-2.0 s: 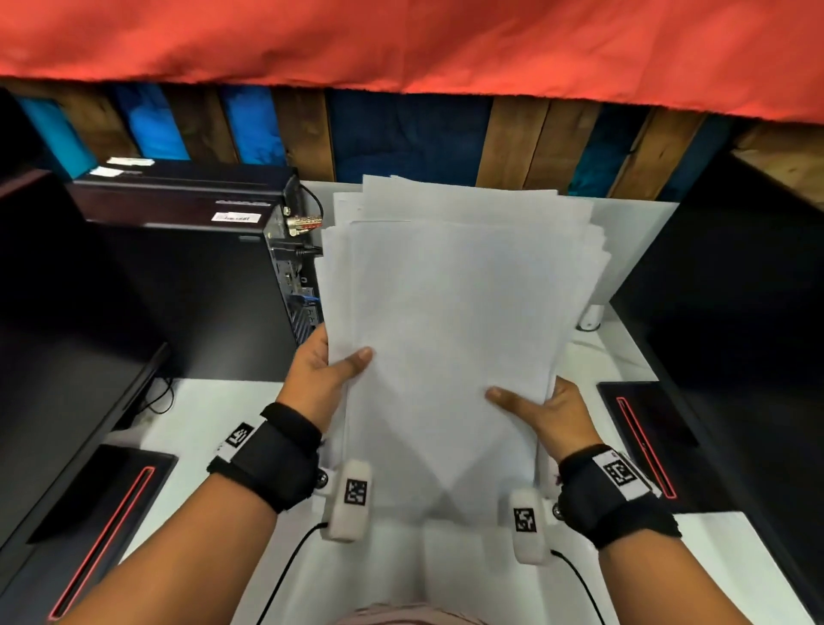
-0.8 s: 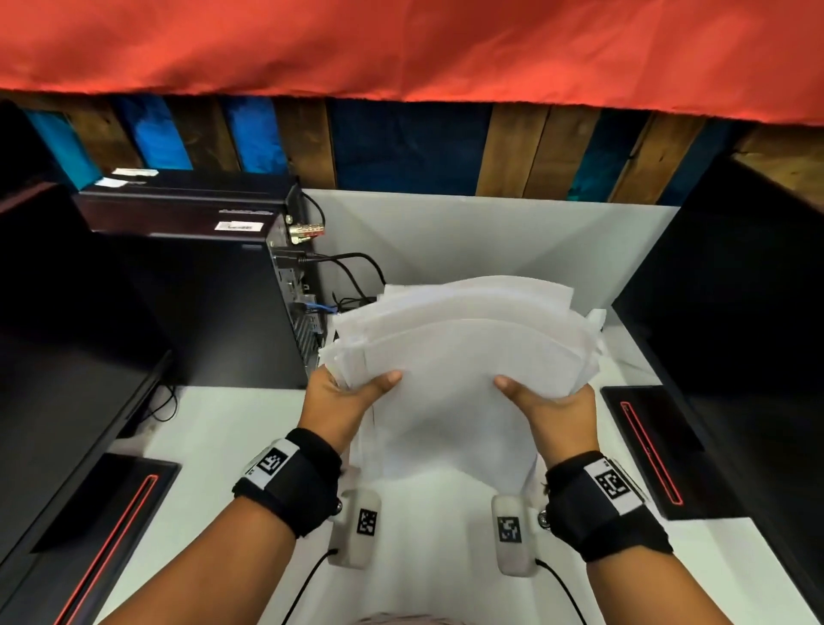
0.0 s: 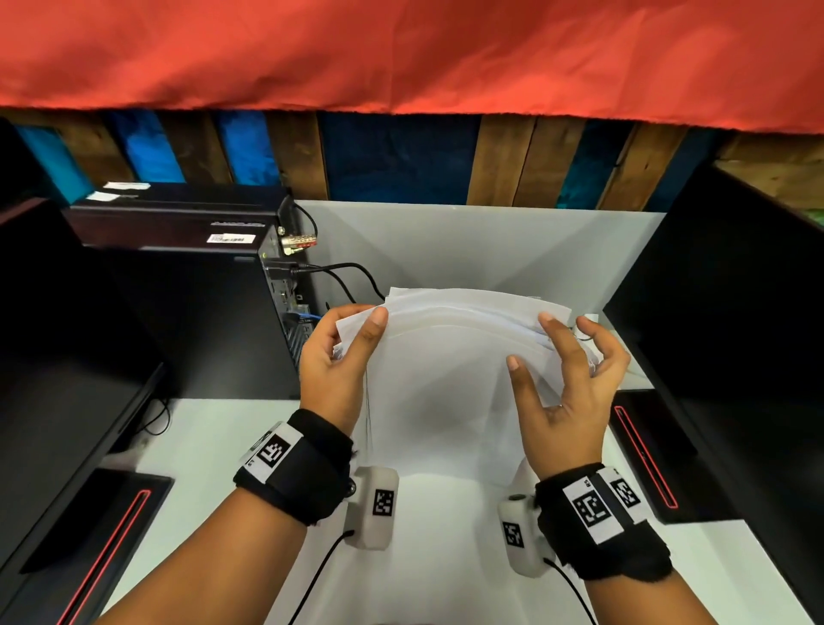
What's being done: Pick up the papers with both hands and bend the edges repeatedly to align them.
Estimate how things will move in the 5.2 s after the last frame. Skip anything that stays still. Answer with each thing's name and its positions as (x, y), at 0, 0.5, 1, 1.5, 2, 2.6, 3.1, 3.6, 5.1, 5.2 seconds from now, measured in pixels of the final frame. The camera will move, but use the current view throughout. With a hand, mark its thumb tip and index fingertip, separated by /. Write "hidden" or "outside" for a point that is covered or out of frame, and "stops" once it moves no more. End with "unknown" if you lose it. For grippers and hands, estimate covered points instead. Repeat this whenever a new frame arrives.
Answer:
stack of white papers: (453, 384) (450, 382) (449, 382) (449, 385) (451, 389) (441, 388) (439, 392) (439, 400) (440, 385) (440, 387)
left hand: (376, 314)/(377, 308) (365, 309)/(370, 303) (367, 310)/(367, 310) (378, 311)/(373, 316) (377, 299)/(390, 298) (352, 302)/(363, 314) (333, 299)/(344, 308) (352, 298)/(355, 305) (391, 325)/(365, 301) (379, 308)/(378, 291)
right hand: (515, 364)/(540, 328) (522, 360)/(537, 326) (520, 363)/(533, 342) (544, 354)/(565, 320) (563, 346)/(554, 345) (543, 349)/(532, 325) (486, 384)/(561, 291) (502, 379)/(511, 369) (507, 368)/(578, 307) (506, 365)/(537, 315)

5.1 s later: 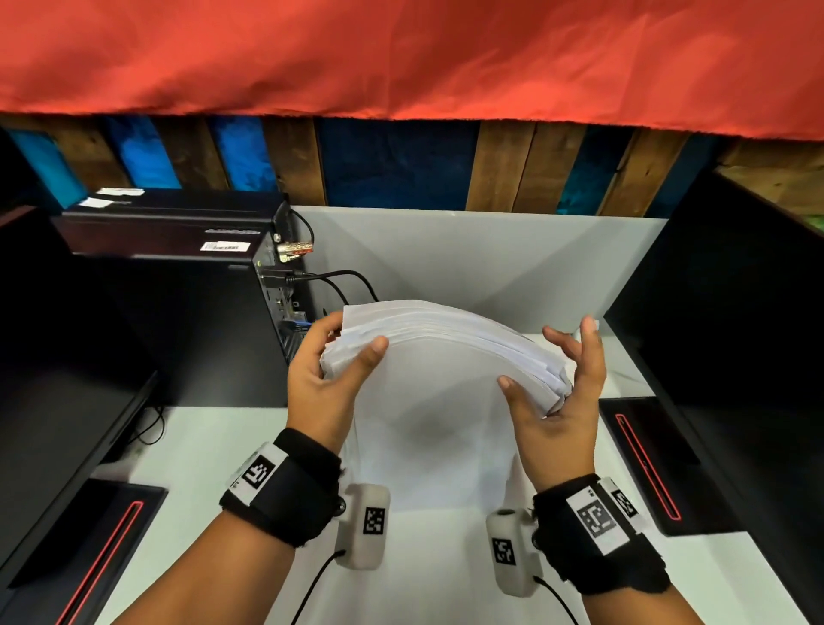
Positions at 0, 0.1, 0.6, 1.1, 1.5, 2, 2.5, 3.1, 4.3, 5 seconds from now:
stack of white papers: (438, 399) (437, 401) (434, 408) (439, 420) (443, 424) (433, 402) (431, 393) (427, 398) (421, 407) (416, 408)
left hand: (387, 338)/(361, 312) (374, 321)/(374, 303) (332, 326)/(343, 338) (379, 379)/(346, 342) (384, 416)/(374, 382) (388, 406)/(368, 366) (381, 372)/(344, 337) (361, 323)/(365, 320) (334, 327)/(326, 320) (338, 334)/(331, 323)
right hand: (506, 381)/(580, 320) (505, 378)/(537, 327) (517, 370)/(520, 344) (525, 374)/(546, 340) (491, 424)/(506, 382) (479, 416)/(505, 381) (492, 388)/(570, 340) (494, 394)/(506, 357) (490, 393)/(508, 353) (479, 399)/(496, 362)

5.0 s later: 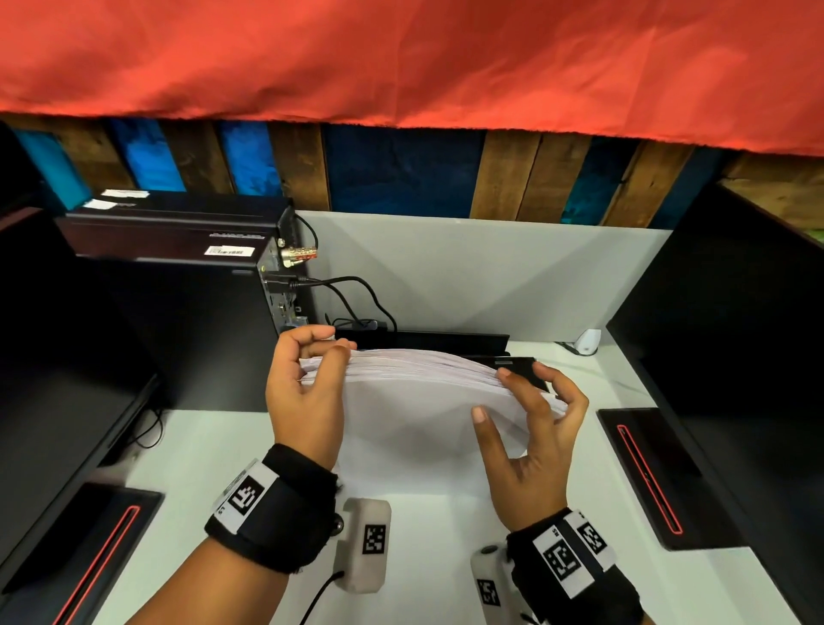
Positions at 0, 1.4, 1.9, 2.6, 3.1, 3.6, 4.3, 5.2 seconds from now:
stack of white papers: (420, 419) (427, 421) (430, 420) (431, 403) (423, 405) (426, 405) (426, 408) (434, 401)
left hand: (342, 342)/(335, 331) (381, 423)/(346, 362) (392, 406)/(384, 370) (390, 393)/(369, 351) (340, 330)/(339, 325) (379, 365)/(345, 323) (354, 330)/(351, 320) (374, 367)/(369, 339)
right hand: (483, 410)/(502, 373) (492, 403)/(528, 362) (467, 418)/(488, 387) (490, 387)/(515, 353) (480, 389)/(498, 344) (489, 391)/(571, 348) (491, 384)/(503, 345) (525, 363)/(525, 327)

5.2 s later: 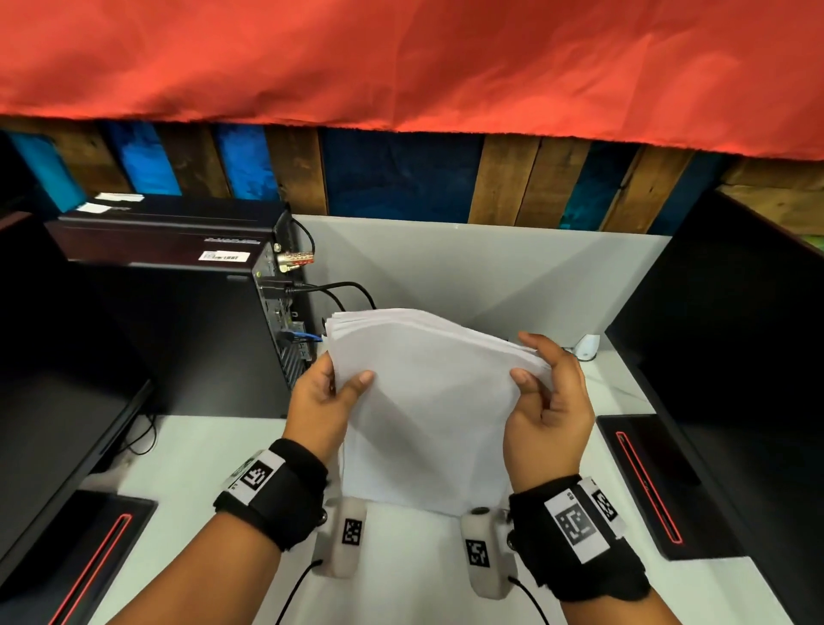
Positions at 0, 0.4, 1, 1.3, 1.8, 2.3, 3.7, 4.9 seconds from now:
stack of white papers: (431, 410) (427, 421) (434, 415) (441, 431) (444, 419) (440, 420) (444, 428) (428, 430)
left hand: (370, 375)/(365, 346) (371, 400)/(359, 369) (393, 401)/(363, 361) (406, 425)/(388, 384) (421, 419)/(389, 367) (344, 380)/(350, 376) (373, 333)/(373, 344) (379, 414)/(370, 385)
right hand: (524, 372)/(524, 336) (489, 400)/(530, 364) (491, 404)/(519, 380) (497, 413)/(533, 381) (480, 418)/(504, 388) (496, 402)/(506, 383) (493, 402)/(530, 364) (487, 400)/(530, 366)

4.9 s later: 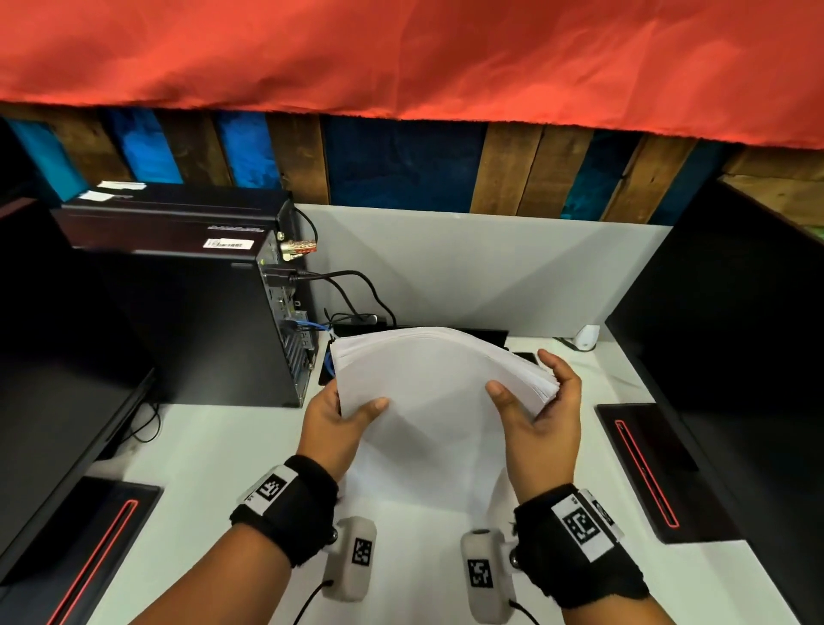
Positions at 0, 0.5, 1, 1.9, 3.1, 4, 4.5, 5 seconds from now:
left hand: (383, 400)/(374, 372) (385, 394)/(370, 364) (394, 414)/(380, 375) (347, 336)/(357, 332) (407, 405)/(383, 357) (403, 410)/(387, 354) (404, 417)/(391, 357) (387, 380)/(378, 355)
right hand: (490, 385)/(533, 352) (480, 399)/(494, 381) (470, 428)/(488, 393) (491, 392)/(516, 350) (478, 402)/(528, 356) (471, 432)/(490, 367) (465, 433)/(487, 398) (457, 413)/(470, 398)

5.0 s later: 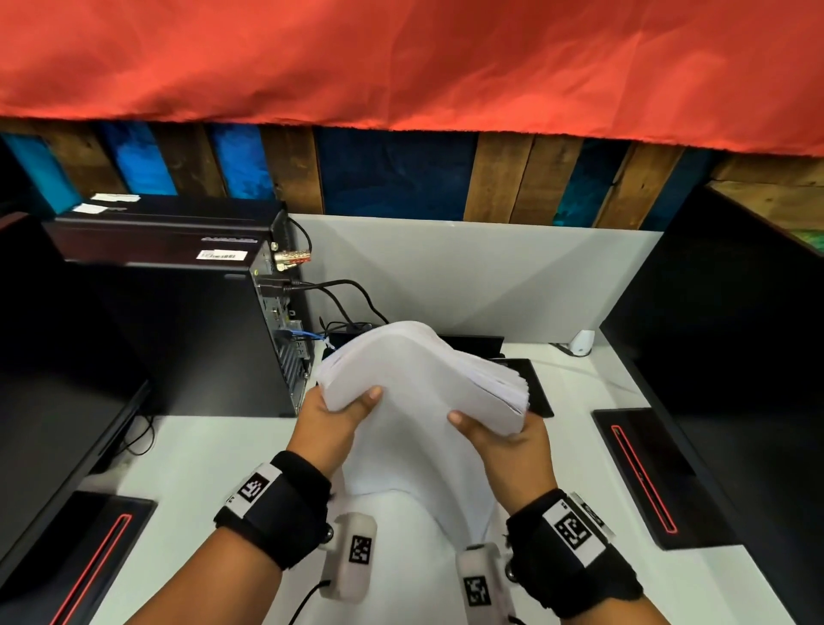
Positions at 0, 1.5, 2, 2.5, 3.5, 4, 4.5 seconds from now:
left hand: (382, 389)/(372, 364) (332, 346)/(347, 340) (363, 362)/(353, 330) (388, 435)/(376, 398) (397, 414)/(381, 377) stops
right hand: (451, 421)/(464, 407) (498, 397)/(516, 361) (519, 379)/(520, 364) (462, 428)/(480, 405) (466, 413)/(506, 373) (475, 408)/(537, 361) (475, 425)/(499, 382)

